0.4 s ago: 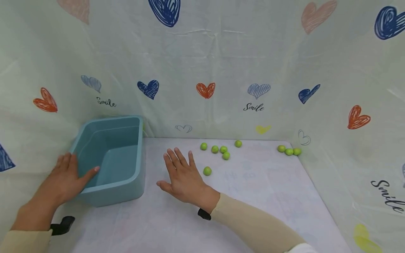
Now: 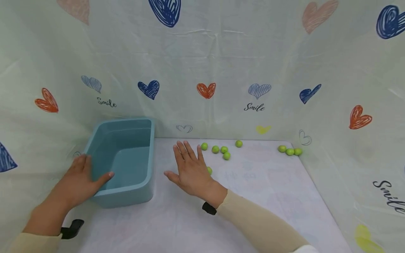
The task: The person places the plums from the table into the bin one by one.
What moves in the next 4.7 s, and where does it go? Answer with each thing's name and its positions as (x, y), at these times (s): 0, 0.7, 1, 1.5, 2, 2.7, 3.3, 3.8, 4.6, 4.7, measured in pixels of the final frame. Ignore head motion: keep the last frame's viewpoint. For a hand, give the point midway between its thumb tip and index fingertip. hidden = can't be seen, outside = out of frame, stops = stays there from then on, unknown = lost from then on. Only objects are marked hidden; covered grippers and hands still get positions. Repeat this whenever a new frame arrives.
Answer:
blue plastic bin: (122, 162) (156, 166) (164, 167) (177, 175) stops
left hand: (93, 165) (136, 173) (146, 179) (159, 191) (154, 182) (149, 168) stops
right hand: (167, 161) (171, 182) (179, 189) (191, 201) (194, 199) (197, 194) (222, 165) (211, 170) stops

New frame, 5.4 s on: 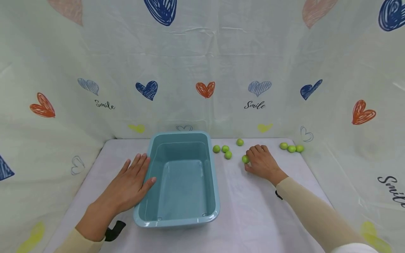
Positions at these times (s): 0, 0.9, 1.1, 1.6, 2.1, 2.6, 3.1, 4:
green plum: (246, 160) (241, 150) (240, 149) (234, 146) (222, 143) (202, 146) (187, 158) (176, 169)
right hand: (247, 161) (244, 150) (242, 150) (235, 146) (224, 143) (205, 147) (189, 160) (177, 171)

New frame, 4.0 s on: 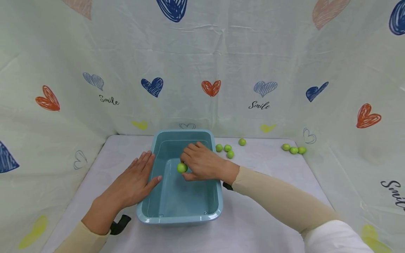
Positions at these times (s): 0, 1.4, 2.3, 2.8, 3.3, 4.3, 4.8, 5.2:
green plum: (182, 167) (180, 171) (180, 187) stops
green plum: (230, 155) (230, 155) (230, 155) (230, 155) (230, 155) (229, 155) (235, 154) (239, 153)
right hand: (181, 169) (179, 174) (178, 169) (205, 140) (232, 147) (231, 157) (237, 157) (241, 155)

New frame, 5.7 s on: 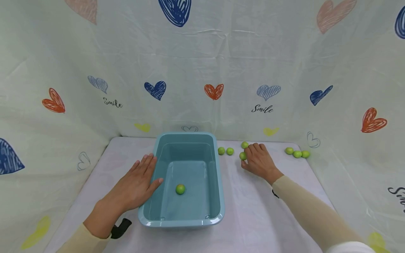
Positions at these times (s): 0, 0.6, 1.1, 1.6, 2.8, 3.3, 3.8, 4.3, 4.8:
green plum: (243, 156) (239, 155) (235, 152) (227, 145) (194, 165) (189, 165) (188, 164) (188, 164) (187, 181)
right hand: (244, 157) (240, 156) (236, 153) (228, 145) (194, 167) (190, 167) stops

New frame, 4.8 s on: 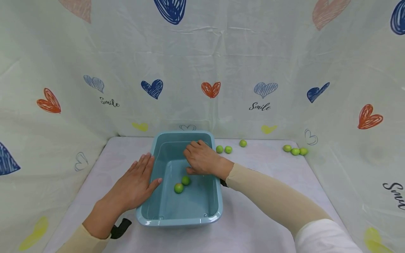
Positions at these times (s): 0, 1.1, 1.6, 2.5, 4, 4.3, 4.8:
right hand: (186, 164) (228, 132) (238, 140) (230, 150) (237, 151) (236, 150) (230, 147)

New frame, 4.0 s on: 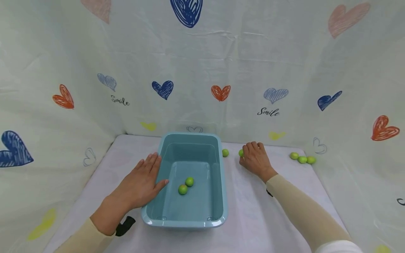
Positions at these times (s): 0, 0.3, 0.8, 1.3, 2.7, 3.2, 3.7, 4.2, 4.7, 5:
green plum: (242, 153) (241, 152) (236, 149) (228, 147) (195, 183) (196, 183) (199, 200) stops
right hand: (243, 155) (242, 154) (237, 150) (230, 147) (193, 184) (193, 185) (193, 185) (192, 184) (196, 164) (213, 145)

